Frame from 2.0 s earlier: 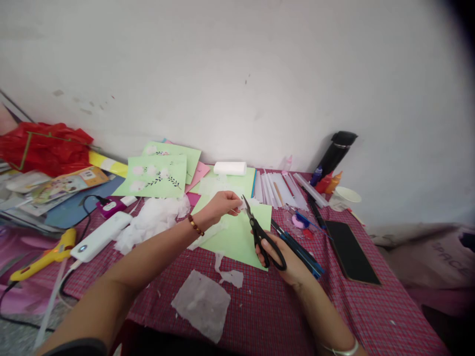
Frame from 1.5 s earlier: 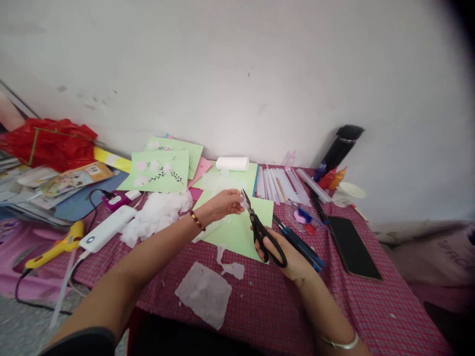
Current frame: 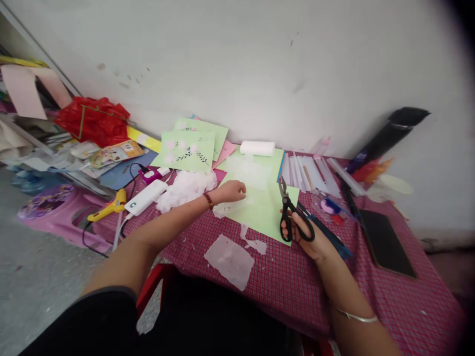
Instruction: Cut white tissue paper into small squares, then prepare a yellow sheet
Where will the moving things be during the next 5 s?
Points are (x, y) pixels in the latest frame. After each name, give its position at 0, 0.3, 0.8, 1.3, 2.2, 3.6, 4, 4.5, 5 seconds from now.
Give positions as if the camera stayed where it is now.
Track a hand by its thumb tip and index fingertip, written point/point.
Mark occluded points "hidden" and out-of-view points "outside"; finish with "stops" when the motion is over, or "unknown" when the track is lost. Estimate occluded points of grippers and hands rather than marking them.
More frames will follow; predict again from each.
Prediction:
black-handled scissors: (289, 208) (290, 208) (284, 210) (286, 214) (215, 215) (199, 212) (201, 210) (197, 213) (196, 211)
narrow ragged white tissue scrap: (253, 242) (253, 242) (253, 242) (239, 217) (190, 207) (182, 203) (181, 198) stops
left hand: (245, 195)/(245, 194) (260, 192)/(257, 192) (215, 197)/(224, 189) (247, 209)/(242, 211) (192, 201)/(192, 205) (179, 201)/(180, 206) (177, 205)/(178, 207) (175, 198)/(181, 194) (175, 201)/(177, 200)
right hand: (291, 214)/(283, 215) (292, 214)/(286, 219) (287, 219)/(284, 216) (290, 227)/(282, 213) (208, 221)/(212, 213) (198, 214)/(202, 217) (199, 212)/(203, 215) (195, 216)/(199, 216) (190, 215)/(198, 216)

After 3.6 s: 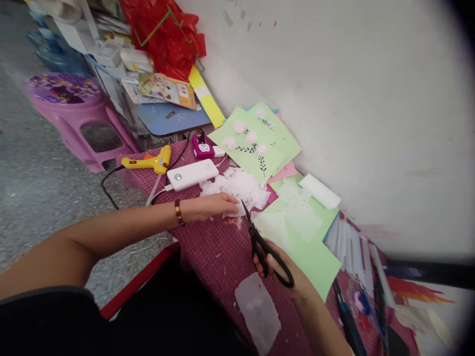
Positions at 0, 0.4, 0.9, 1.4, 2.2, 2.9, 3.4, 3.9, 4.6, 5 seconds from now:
black-handled scissors: (259, 244) (259, 242) (257, 245) (255, 240) (265, 246) (331, 298) (346, 306) outside outside outside
narrow ragged white tissue scrap: (236, 214) (239, 208) (237, 203) (236, 205) hidden hidden hidden hidden hidden hidden
ragged white tissue sheet: (258, 311) (258, 311) (258, 311) (258, 311) (258, 311) (258, 311) (258, 311) (260, 307) (254, 301) (253, 300)
left hand: (239, 213)/(237, 219) (236, 217)/(235, 219) (238, 209)/(240, 203) (238, 214)/(236, 209) (232, 207)/(247, 194) (256, 274)/(257, 279) (255, 277)/(251, 270) (246, 278)/(248, 270) (245, 334)/(250, 330) (246, 332)/(249, 328)
right hand: (267, 255)/(255, 248) (263, 249)/(254, 243) (262, 255)/(250, 242) (255, 248)/(247, 241) (282, 260)/(261, 252) (344, 320)/(314, 289) (356, 329)/(326, 295) outside outside outside

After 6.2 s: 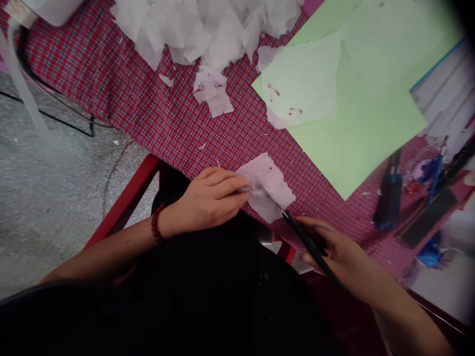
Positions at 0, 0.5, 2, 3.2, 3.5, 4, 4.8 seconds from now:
black-handled scissors: (304, 237) (298, 229) (338, 252) (258, 198) (223, 157) (235, 130) (220, 114)
ragged white tissue sheet: (265, 186) (265, 188) (268, 188) (172, 96) (153, 70) (125, 20) (152, 40)
left hand: (242, 204)/(247, 198) (239, 202)/(246, 199) (255, 191)/(258, 188) (162, 109)/(170, 105) (132, 74)/(160, 82) (100, 6)/(126, 31) (147, 22)/(156, 43)
right hand: (296, 250)/(289, 222) (288, 240)/(282, 210) (341, 275)/(320, 257) (250, 230)/(229, 179) (204, 176)/(201, 143) (234, 131)/(222, 125) (199, 113)/(206, 120)

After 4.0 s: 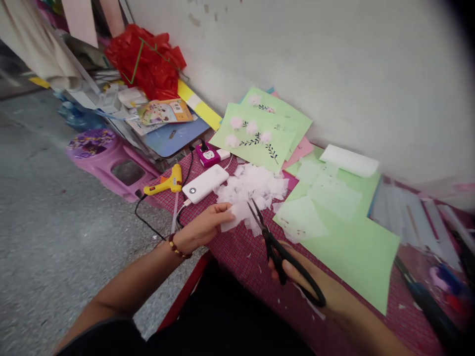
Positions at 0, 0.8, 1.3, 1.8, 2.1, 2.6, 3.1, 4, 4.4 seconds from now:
black-handled scissors: (278, 254) (271, 246) (277, 251) (275, 250) (272, 247) (318, 277) (348, 311) outside outside
ragged white tissue sheet: (236, 215) (239, 215) (237, 205) (244, 213) (243, 212) hidden hidden hidden hidden
white tissue strip: (312, 303) (312, 303) (312, 303) (312, 303) (312, 303) (312, 303) (312, 303) (351, 328) (409, 337)
left hand: (237, 219)/(235, 217) (245, 217)/(242, 218) (237, 205)/(232, 208) (246, 215)/(241, 219) (246, 214)/(240, 217) (249, 216)/(246, 219) (336, 290)/(346, 283) (308, 285)/(307, 281) (336, 273)/(317, 263)
right hand: (282, 260)/(267, 246) (268, 252)/(259, 243) (281, 260)/(266, 244) (275, 258)/(261, 245) (275, 250)/(261, 246) (331, 282)/(294, 268) unknown

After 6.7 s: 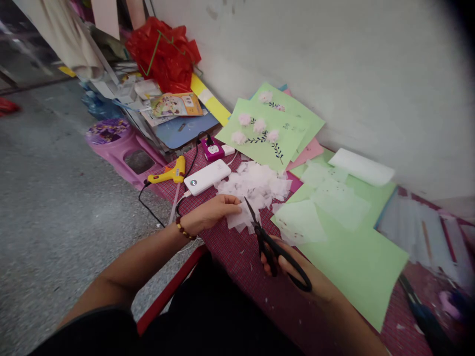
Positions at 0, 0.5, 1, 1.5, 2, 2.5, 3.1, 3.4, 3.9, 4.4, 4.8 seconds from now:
black-handled scissors: (269, 244) (271, 245) (272, 242) (271, 244) (268, 240) (265, 237) (309, 253) (381, 284) (394, 319) (421, 338) (380, 328)
white tissue strip: (239, 215) (241, 209) (243, 210) (240, 199) (238, 200) (240, 203) hidden hidden hidden hidden hidden
white tissue sheet with red specks: (299, 222) (299, 222) (299, 222) (299, 222) (299, 222) (299, 222) (299, 222) (299, 222) (305, 223) (319, 244) (306, 288)
left hand: (244, 214)/(239, 214) (248, 202)/(243, 204) (244, 210)/(242, 210) (241, 200)/(235, 201) (238, 203)/(233, 205) (240, 208)/(235, 210) (229, 192)/(233, 188) (265, 212)/(263, 216) (306, 251)/(307, 245) (317, 259)/(312, 260) (302, 317)/(297, 314)
right hand: (277, 258)/(262, 242) (274, 256)/(263, 238) (265, 245)/(262, 233) (281, 256)/(266, 244) (277, 253)/(261, 240) (258, 244)/(256, 231) (333, 265)/(294, 251) (412, 309)/(354, 274) (420, 351)/(367, 299) outside/(389, 320) (382, 352)/(388, 322)

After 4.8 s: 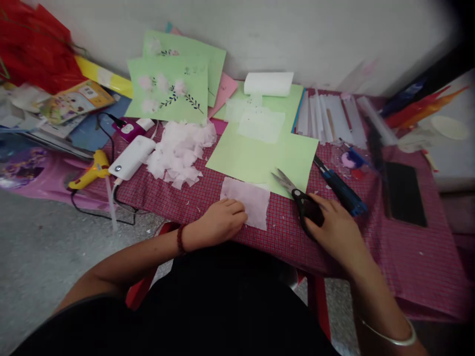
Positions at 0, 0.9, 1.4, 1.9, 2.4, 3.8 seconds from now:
white tissue sheet with red specks: (246, 203) (245, 199) (250, 196) (248, 195) (248, 195) (242, 189)
left hand: (242, 222)/(241, 223) (234, 216)/(237, 211) (233, 195)/(238, 197) (226, 188)/(231, 177) (229, 184)/(234, 178) (241, 200)/(255, 203)
right hand: (305, 215)/(307, 194) (266, 217)/(264, 222) (264, 208)/(261, 206) (268, 199)/(268, 208) (267, 197)/(273, 206) (275, 182)/(275, 181)

